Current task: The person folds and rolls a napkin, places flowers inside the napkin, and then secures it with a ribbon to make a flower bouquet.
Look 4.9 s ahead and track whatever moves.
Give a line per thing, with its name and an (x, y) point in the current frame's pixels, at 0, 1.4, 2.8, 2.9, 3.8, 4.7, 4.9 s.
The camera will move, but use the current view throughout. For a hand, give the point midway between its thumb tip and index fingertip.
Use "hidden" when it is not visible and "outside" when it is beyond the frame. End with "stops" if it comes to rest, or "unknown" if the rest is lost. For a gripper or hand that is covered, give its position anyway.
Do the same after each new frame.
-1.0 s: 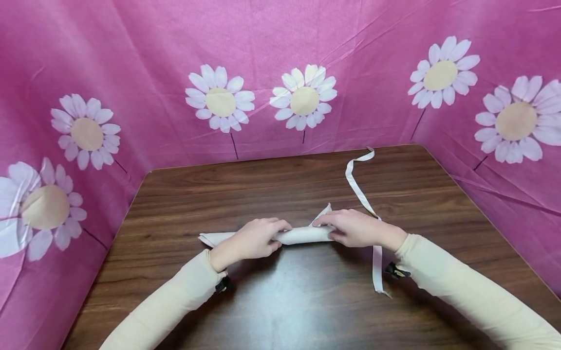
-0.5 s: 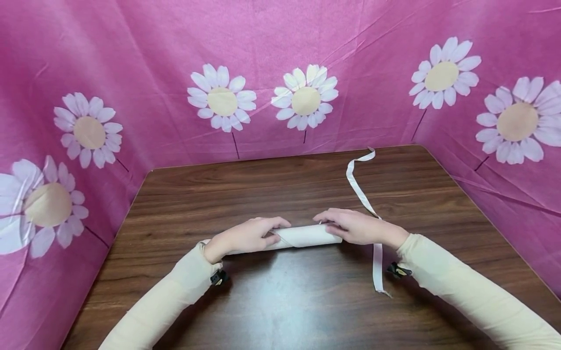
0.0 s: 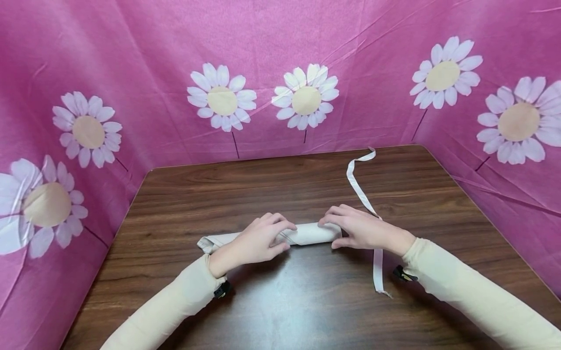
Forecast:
rolled cream napkin: (273, 236) (273, 229) (275, 226) (276, 226) (274, 226) (283, 221) (286, 217)
left hand: (297, 239) (294, 228) (293, 229) (288, 225) (256, 238) (267, 216) (273, 208)
right hand: (332, 238) (333, 219) (332, 229) (329, 225) (301, 224) stops

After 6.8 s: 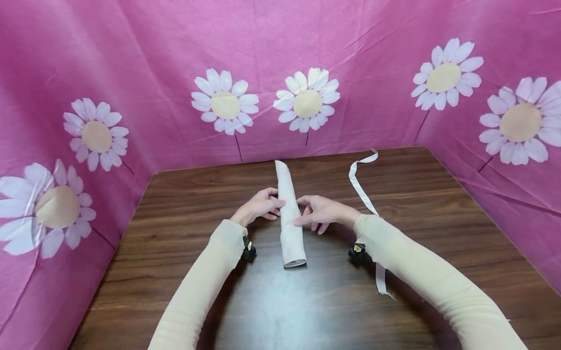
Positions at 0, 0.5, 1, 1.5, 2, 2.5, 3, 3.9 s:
white ribbon: (375, 212) (375, 212) (375, 212) (364, 211) (363, 211) (358, 207) (336, 189) (308, 172)
right hand: (302, 212) (354, 184) (370, 196) (369, 206) (368, 206) (364, 202) (343, 185) (316, 162)

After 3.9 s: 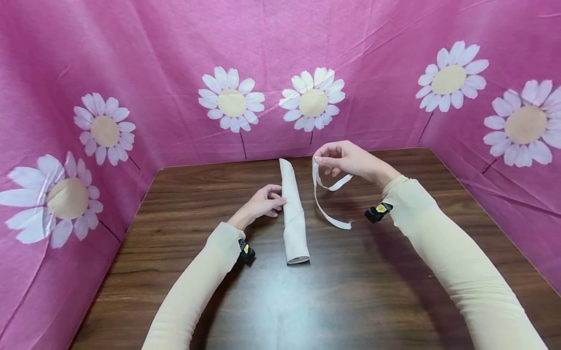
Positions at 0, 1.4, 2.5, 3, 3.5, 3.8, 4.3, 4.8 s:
white ribbon: (316, 167) (304, 167) (307, 170) (304, 170) (295, 162) (294, 167) (294, 184) (291, 184)
left hand: (290, 195) (308, 188) (298, 194) (281, 182) (259, 162) (251, 165) (244, 183) (243, 187)
right hand: (321, 161) (310, 156) (317, 162) (321, 165) (338, 168) (347, 174) (354, 193) (347, 185)

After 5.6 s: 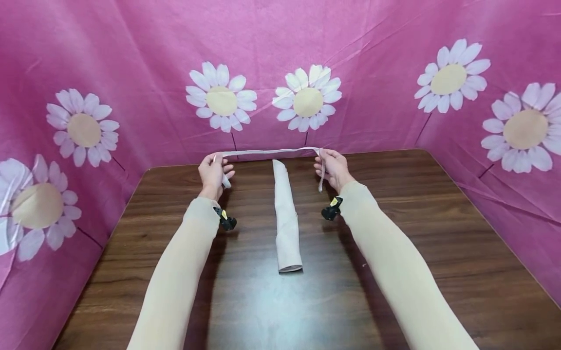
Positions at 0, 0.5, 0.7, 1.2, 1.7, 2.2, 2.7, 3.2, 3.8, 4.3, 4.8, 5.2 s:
white ribbon: (271, 152) (269, 154) (273, 160) (275, 159) (271, 164) (272, 164) (272, 165) (272, 170) (274, 179) (275, 187) (275, 204) (275, 207)
left hand: (225, 155) (224, 159) (229, 163) (233, 172) (224, 175) (226, 178) (221, 177) (218, 178) (222, 188) (219, 204) (211, 219) (209, 227)
right hand: (324, 151) (321, 149) (321, 154) (318, 166) (319, 170) (319, 172) (322, 168) (322, 169) (329, 179) (341, 190) (359, 203) (367, 205)

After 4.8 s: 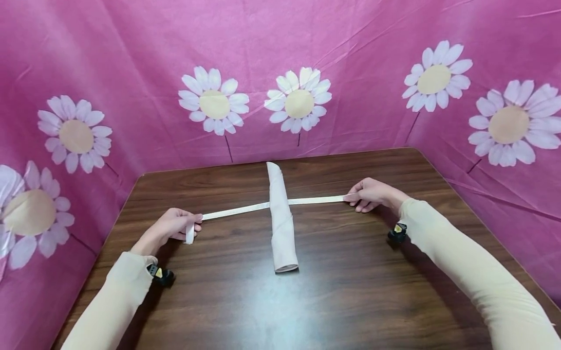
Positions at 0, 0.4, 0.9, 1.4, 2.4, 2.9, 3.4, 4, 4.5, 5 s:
left hand: (206, 222) (203, 229) (206, 228) (210, 227) (228, 219) (243, 205) (253, 195) (269, 202) (270, 192) (268, 183)
right hand: (352, 201) (360, 203) (363, 195) (354, 185) (333, 184) (324, 186) (315, 179) (303, 180) (299, 181) (292, 180)

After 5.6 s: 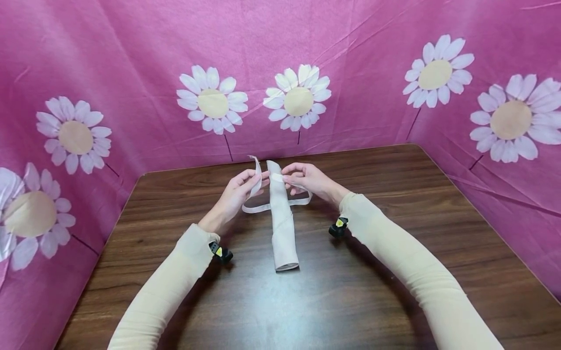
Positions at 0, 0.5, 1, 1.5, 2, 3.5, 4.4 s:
left hand: (266, 179) (268, 180) (264, 182) (266, 186) (267, 186) (274, 191) (266, 182)
right hand: (287, 177) (282, 181) (288, 188) (284, 191) (284, 186) (280, 184) (285, 185)

